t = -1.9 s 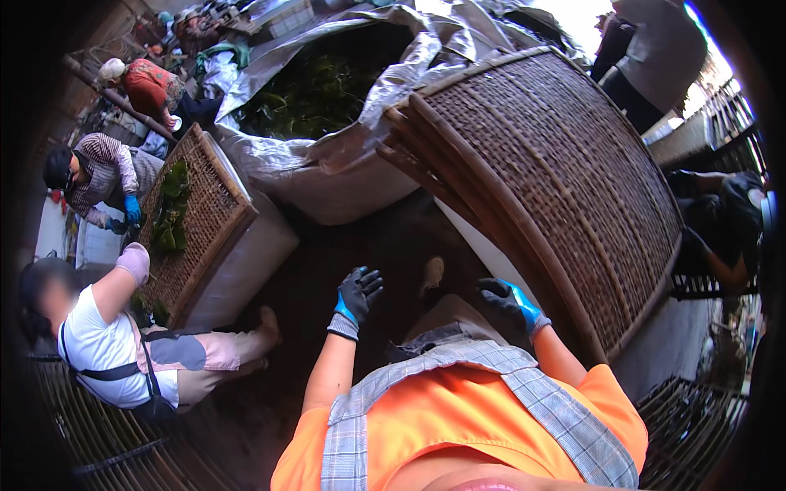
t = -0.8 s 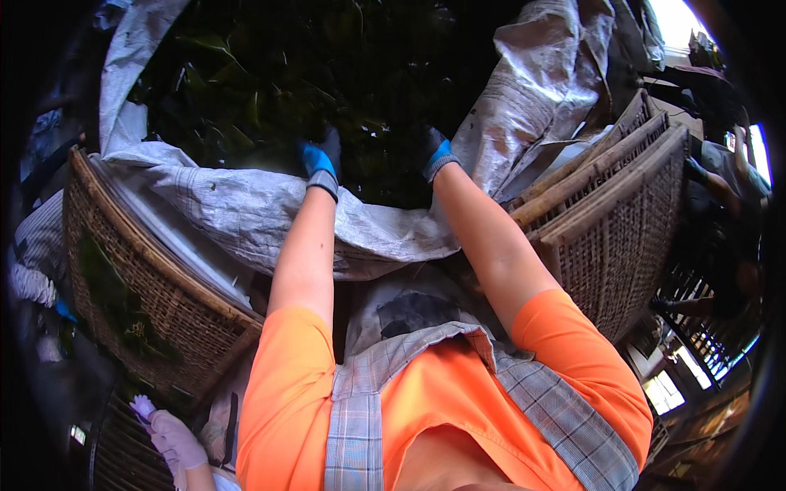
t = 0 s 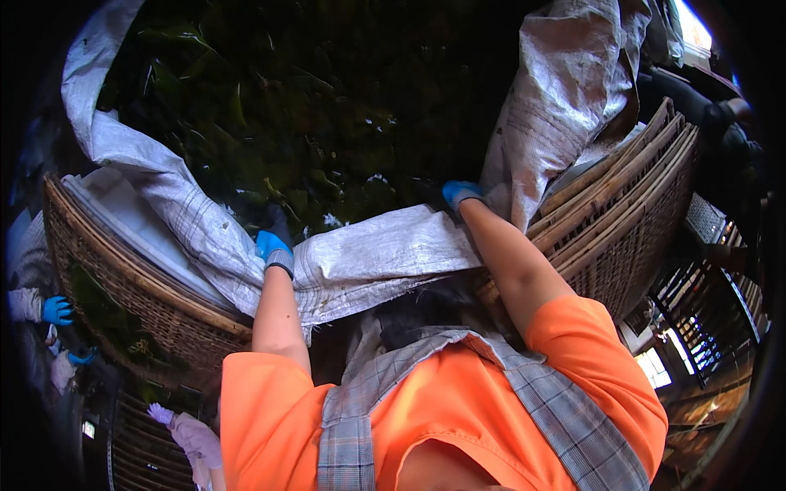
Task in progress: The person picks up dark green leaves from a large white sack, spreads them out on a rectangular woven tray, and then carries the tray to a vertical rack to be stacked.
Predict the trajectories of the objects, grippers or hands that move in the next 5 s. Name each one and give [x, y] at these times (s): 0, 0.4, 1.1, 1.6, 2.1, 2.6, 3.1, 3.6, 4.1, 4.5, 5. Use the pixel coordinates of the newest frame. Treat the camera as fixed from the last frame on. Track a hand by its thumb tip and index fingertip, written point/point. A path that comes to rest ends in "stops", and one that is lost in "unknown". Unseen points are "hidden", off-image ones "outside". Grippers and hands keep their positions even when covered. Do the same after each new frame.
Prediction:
bunch of wet dark green leaves: hidden [366, 194] [358, 178] [373, 90] [666, 345] [618, 281] [620, 286] [630, 288] stops
broad dark green leaf: hidden hidden hidden hidden hidden hidden hidden [677, 365] [631, 392] [598, 388] [605, 390]
left hand: [282, 212]/[276, 228] [334, 197]/[338, 184] [336, 186]/[350, 179] [320, 131]/[341, 103] [673, 371]/[683, 352] [589, 304]/[605, 302] [588, 244]/[592, 231] [648, 345]/[662, 349] [632, 388]/[637, 380] [615, 376]/[616, 374] [615, 377]/[614, 376]
right hand: [448, 187]/[449, 191] [395, 170]/[386, 181] [367, 148]/[345, 156] [443, 61]/[382, 26] [676, 372]/[681, 364] [596, 320]/[594, 313] [624, 334]/[631, 338] [634, 359]/[643, 348] [616, 374]/[623, 373] [597, 379]/[605, 377] [589, 381]/[603, 373]

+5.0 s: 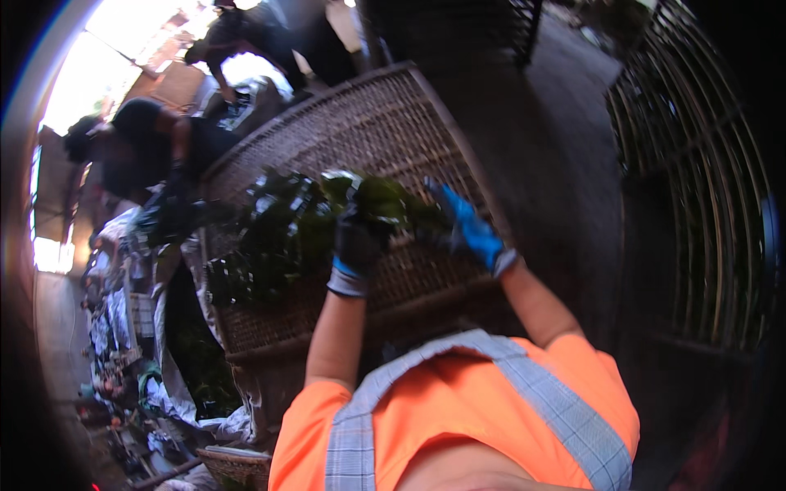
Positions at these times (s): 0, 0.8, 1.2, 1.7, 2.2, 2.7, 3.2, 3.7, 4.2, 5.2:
broad dark green leaf: [393, 206] [386, 151] [357, 201] [372, 234] [436, 221] [444, 239] [442, 231] stops
glossy dark green leaf: hidden hidden hidden hidden hidden hidden [316, 219] [209, 243] [225, 231] [284, 295]
left hand: [357, 197]/[378, 185] [406, 245]/[403, 237] [313, 203]/[349, 191] [338, 246]/[347, 229] [395, 226]/[405, 216] [407, 240]/[416, 252] [308, 246]/[303, 235] [240, 260]/[230, 245] [221, 235]/[227, 224] [275, 320]/[262, 302]
right hand: [424, 232]/[432, 184] [365, 83]/[351, 102] [367, 180]/[344, 170] [427, 254]/[424, 225] [468, 222]/[463, 206] [490, 234]/[504, 240] [397, 243]/[385, 236] [326, 237]/[319, 223] [247, 220]/[242, 214] [265, 263]/[267, 273]

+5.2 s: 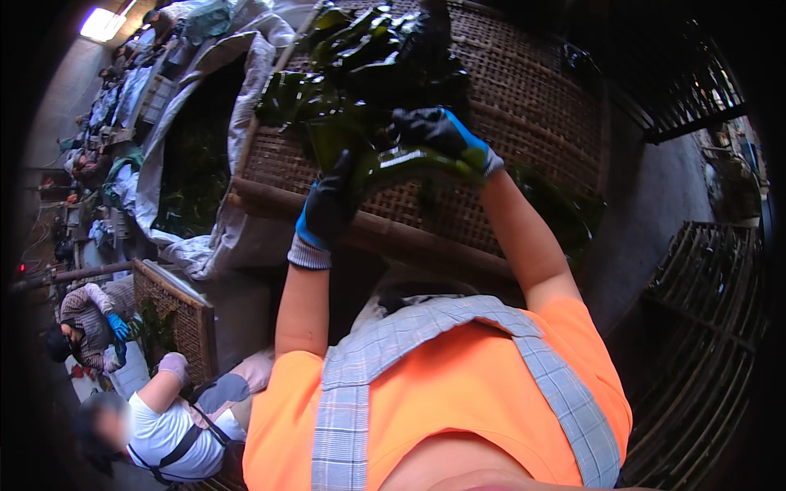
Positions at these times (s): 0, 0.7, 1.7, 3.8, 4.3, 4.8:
glossy dark green leaf: [387, 160] [261, 156] [274, 167] stops
squarish dark green leaf: hidden hidden [282, 98] [550, 148] [562, 156] [562, 156]
pointed dark green leaf: hidden hidden hidden hidden [422, 117] [455, 91]
left hand: [356, 179]/[353, 150] [252, 170]/[246, 144] [253, 127]/[251, 120] [525, 122]/[525, 130] [401, 138]/[399, 130] [412, 121]/[421, 110]
right hand: [404, 114]/[391, 124] [287, 154]/[282, 141] [279, 86]/[298, 55] [586, 153]/[594, 158] [445, 126]/[466, 113] [486, 96]/[481, 83]

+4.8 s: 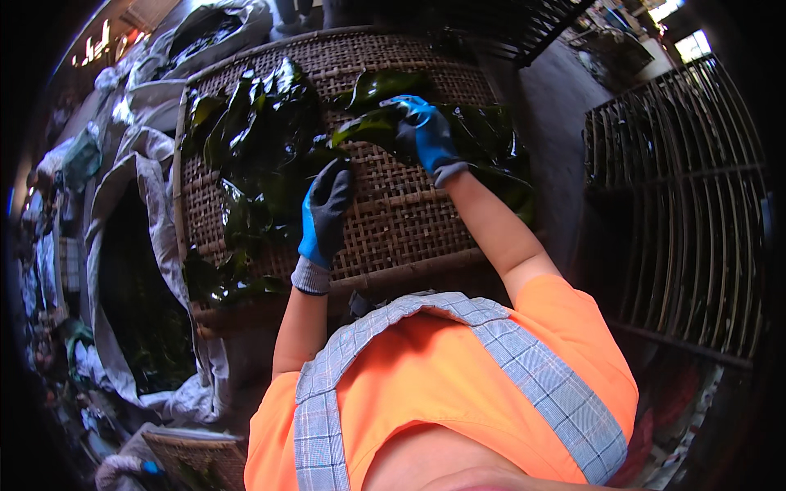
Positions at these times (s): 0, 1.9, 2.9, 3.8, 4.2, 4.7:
pointed dark green leaf: [368, 129] [299, 176] [387, 190] [425, 207] [424, 193] [429, 187]
left hand: [347, 178]/[347, 162] [278, 248]/[272, 232] [384, 212]/[377, 202] [420, 224]/[422, 225] [407, 236]/[403, 240] [318, 219]/[313, 207]
right hand: [399, 120]/[390, 110] [314, 153]/[303, 152] [383, 206]/[380, 184] [436, 172]/[443, 170] [406, 207]/[410, 191] [330, 160]/[317, 156]

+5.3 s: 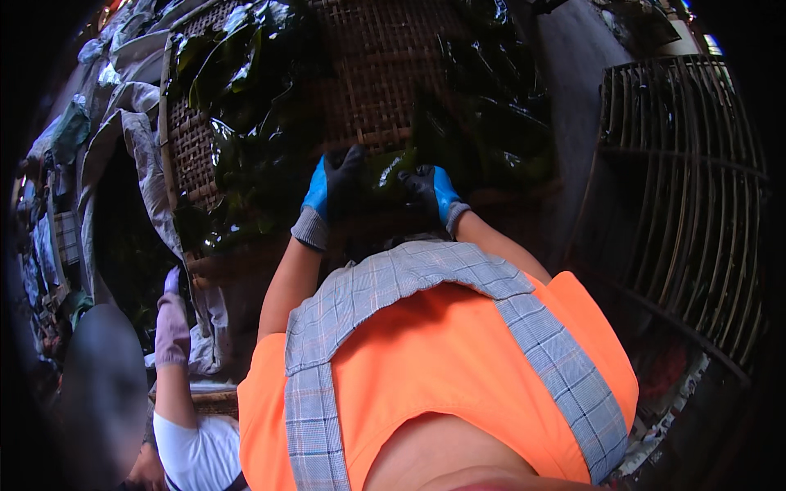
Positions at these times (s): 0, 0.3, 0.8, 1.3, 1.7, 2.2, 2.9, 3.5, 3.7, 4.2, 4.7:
triangular olive green leaf: hidden hidden hidden [296, 151] [327, 84] [371, 153] [360, 130] stops
thin olive green leaf: hidden hidden hidden hidden hidden hidden hidden [241, 141] [251, 132] [220, 102] [268, 126]
left hand: [361, 153]/[359, 154] [292, 171]/[285, 160] [262, 216]/[255, 205] [261, 195]/[260, 179] [282, 162]/[279, 144] [332, 155]/[352, 142] [328, 129]/[327, 126] [258, 193]/[256, 184] [260, 153]/[263, 149] [235, 149]/[243, 116] [281, 133]/[277, 107]
right hand: [400, 175]/[406, 181] [387, 154]/[401, 153] [318, 134]/[284, 123] [323, 143]/[314, 141] [366, 71]/[347, 67] [424, 131]/[407, 124] [400, 120]/[407, 109] [276, 157]/[263, 129] [271, 127]/[273, 116] [254, 87]/[236, 68] [344, 109]/[328, 82]

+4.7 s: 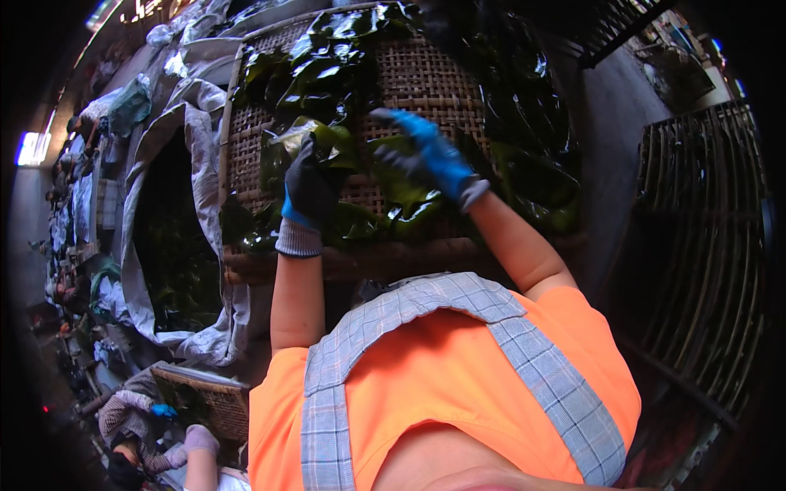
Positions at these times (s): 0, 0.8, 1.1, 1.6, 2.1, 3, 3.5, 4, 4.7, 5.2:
thin olive green leaf: [322, 145] [442, 102] [440, 109] [444, 107] [444, 107] hidden hidden hidden hidden hidden
wide dark green leaf: hidden hidden hidden hidden [289, 119] [324, 56] [329, 100] [314, 180] [342, 167] [351, 184]
left hand: [332, 153]/[333, 130] [422, 113]/[427, 101] [413, 108]/[417, 105] [300, 164]/[260, 157] [269, 132]/[264, 119] [288, 133]/[270, 117] [306, 131]/[300, 103] [304, 127]/[316, 111] [319, 179]/[324, 166] [310, 170]/[313, 162]
right hand: [390, 142]/[378, 117] [472, 86]/[459, 82] [479, 98]/[475, 96] [364, 119]/[373, 106] [273, 146]/[275, 139] [343, 39]/[338, 31] [359, 80]/[347, 74] [327, 148]/[315, 132] [367, 136]/[361, 122] [355, 140]/[370, 126]

